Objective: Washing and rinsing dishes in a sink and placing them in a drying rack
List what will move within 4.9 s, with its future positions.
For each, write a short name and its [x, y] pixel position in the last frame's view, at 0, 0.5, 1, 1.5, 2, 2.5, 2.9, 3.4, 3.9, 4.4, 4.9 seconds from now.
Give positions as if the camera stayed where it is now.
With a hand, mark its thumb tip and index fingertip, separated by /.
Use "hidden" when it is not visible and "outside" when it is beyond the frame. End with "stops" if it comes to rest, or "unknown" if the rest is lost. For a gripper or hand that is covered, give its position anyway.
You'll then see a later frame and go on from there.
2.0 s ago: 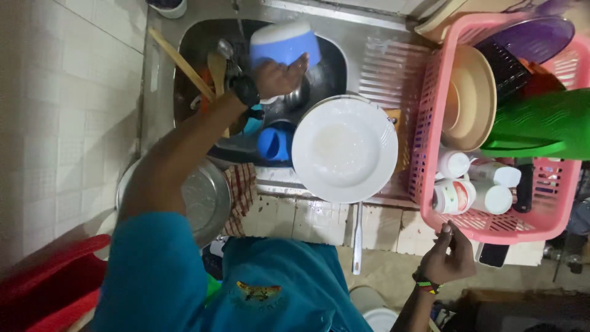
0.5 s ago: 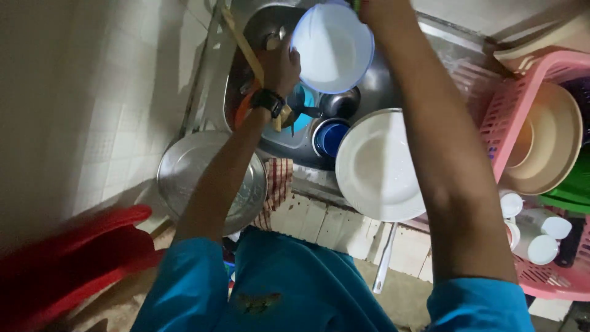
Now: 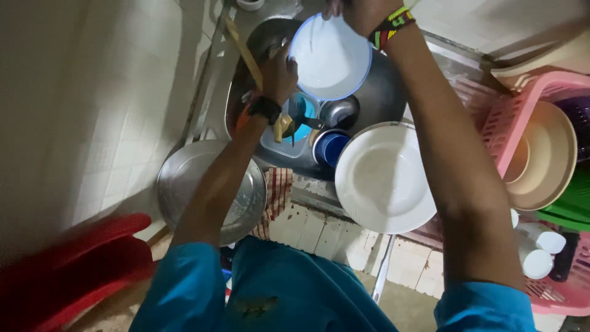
blue and white bowl: [330, 56] [321, 62] [310, 61] [316, 58] [311, 56] [324, 61] [320, 62] [320, 63] [322, 66] [326, 65] [341, 63]
left hand: [293, 56]/[294, 36] [285, 65]/[288, 44] [282, 68]/[284, 64] [280, 71]/[281, 49] [273, 61]/[269, 38] [286, 65]/[286, 41] [283, 64]/[281, 39] [283, 67]/[282, 44] [284, 71]/[285, 45] [286, 77]/[283, 55] [305, 61]/[305, 61]

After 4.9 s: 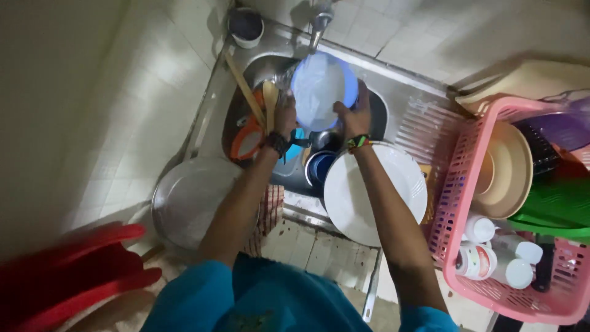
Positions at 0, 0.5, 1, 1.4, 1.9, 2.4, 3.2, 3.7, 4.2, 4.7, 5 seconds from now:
blue and white bowl: [324, 91] [313, 106] [309, 104] [307, 100] [307, 112] [315, 100] [308, 81] [301, 85] [292, 78] [304, 77] [293, 77]
left hand: [292, 90]/[292, 91] [297, 98]/[310, 98] [272, 93]/[279, 94] [287, 96]/[275, 81] [287, 103]/[275, 89] [302, 100]/[292, 74] [308, 93]/[311, 64] [299, 70]/[297, 43] [270, 72]/[262, 52] [299, 111]/[268, 86] [300, 112]/[271, 84]
right hand: [336, 99]/[360, 77] [303, 140]/[335, 100] [320, 120]/[344, 94] [332, 94]/[339, 107] [325, 37]/[321, 10] [324, 36]/[323, 7] [337, 77]/[332, 74] [336, 74]/[326, 78] [325, 68]/[324, 77] [341, 75]/[333, 78] [329, 73]/[320, 72]

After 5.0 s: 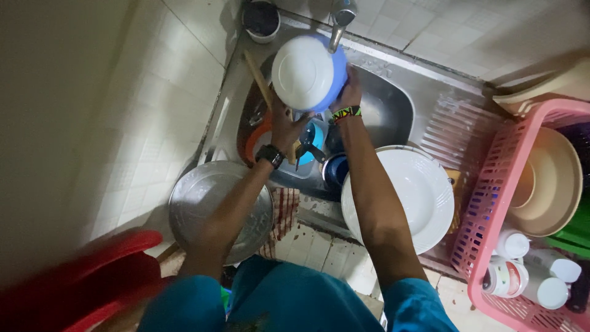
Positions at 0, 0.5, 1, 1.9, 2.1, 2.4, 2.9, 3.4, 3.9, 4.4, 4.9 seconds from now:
blue and white bowl: [309, 73] [337, 77] [343, 75] [328, 97] [328, 98] [325, 97] [415, 109] [477, 121] stops
plain white deep plate: [397, 202] [397, 202] [397, 202] [397, 202] [397, 202] [397, 202] [397, 202] [397, 202] [403, 202] [347, 173] [322, 126]
left hand: [315, 113]/[284, 82] [329, 115]/[313, 82] [297, 69]/[303, 69] [294, 71]/[299, 69] [297, 70]/[299, 70] [292, 71]/[296, 62] [313, 97]/[318, 96] [360, 178]/[360, 160] [363, 191]/[357, 164] [320, 142]/[322, 146] [292, 119]/[288, 98]
right hand: [348, 68]/[339, 65] [377, 73]/[363, 75] [381, 83]/[368, 89] [359, 96]/[354, 104] [358, 100]/[357, 101] [370, 99]/[356, 94] [415, 148]/[415, 134] [448, 152]/[450, 142] [407, 227]/[453, 218] [395, 198]/[402, 186] [359, 143]/[374, 129]

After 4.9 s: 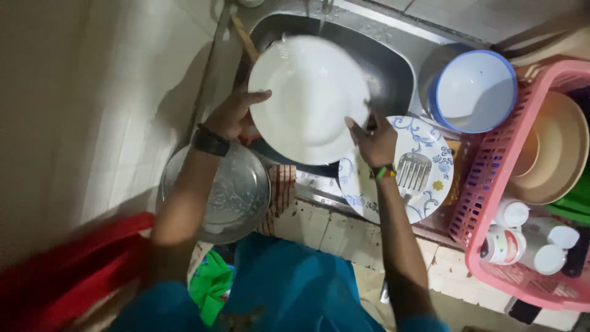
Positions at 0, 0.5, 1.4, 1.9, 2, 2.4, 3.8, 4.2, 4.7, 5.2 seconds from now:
plain white deep plate: [309, 100] [342, 59] [336, 75] [340, 53] [334, 39] [304, 27] [312, 59] [286, 31] [318, 75] [331, 63]
left hand: [275, 94]/[270, 71] [282, 82]/[272, 56] [272, 63]/[285, 63] [278, 74]/[276, 61] [279, 67]/[286, 53] [275, 74]/[254, 61] [274, 81]/[247, 56] [218, 29]/[228, 32] [255, 41]/[282, 50] [301, 60]/[288, 32]
right hand: [349, 117]/[364, 102] [334, 88]/[359, 58] [292, 65]/[295, 27] [296, 33]/outside [280, 56]/[281, 15] [281, 113]/[280, 76] [290, 55]/[290, 21] [307, 78]/[317, 46] [331, 113]/[325, 100] [388, 68]/[382, 91]

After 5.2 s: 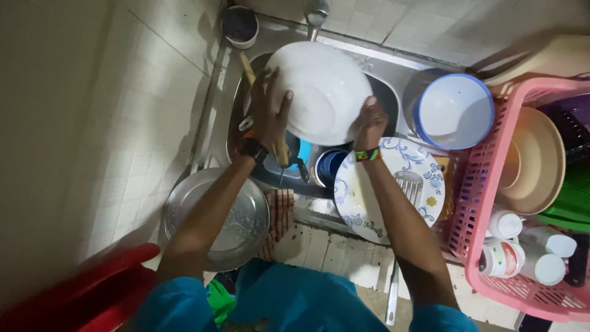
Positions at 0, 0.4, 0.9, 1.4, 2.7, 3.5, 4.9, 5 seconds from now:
plain white deep plate: [319, 93] [313, 106] [291, 86] [269, 67] [321, 60] [284, 65] [329, 86] [333, 82]
left hand: [291, 92]/[278, 69] [292, 107]/[286, 84] [307, 76]/[297, 48] [317, 94]/[312, 53] [329, 127]/[342, 120] [306, 126]/[320, 115] [343, 64]/[352, 42] [330, 59]/[337, 34]
right hand: [371, 96]/[367, 116] [358, 92]/[360, 101] [345, 74]/[326, 67] [330, 64]/[325, 57] [360, 83]/[349, 98] [341, 49]/[326, 54] [389, 91]/[369, 81] [392, 92]/[376, 94]

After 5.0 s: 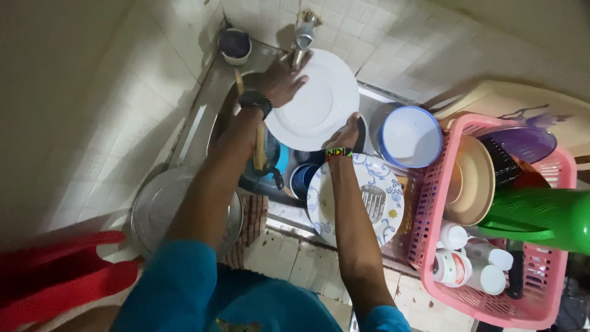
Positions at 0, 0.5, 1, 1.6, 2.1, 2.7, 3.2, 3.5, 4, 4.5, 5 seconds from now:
plain white deep plate: [309, 100] [299, 85] [297, 82] [272, 79] [303, 78] [321, 89] [285, 112] [277, 112] [278, 114] [263, 112] [295, 112]
left hand: [307, 79]/[314, 59] [278, 109]/[264, 76] [287, 146]/[295, 135] [296, 134]/[304, 129] [296, 123]/[318, 123] [291, 120]/[309, 121] [254, 116]/[268, 95] [250, 124]/[245, 104] [248, 104]/[243, 87] [222, 95]/[227, 110] [257, 109]/[256, 100]
right hand: [358, 112]/[345, 113] [349, 97]/[331, 100] [341, 93]/[326, 101] [325, 81]/[304, 90] [343, 93]/[322, 100] [362, 98]/[349, 101] [323, 100]/[317, 118] [330, 98]/[325, 115] [324, 113]/[321, 122] [308, 115]/[305, 120] [338, 107]/[337, 108]

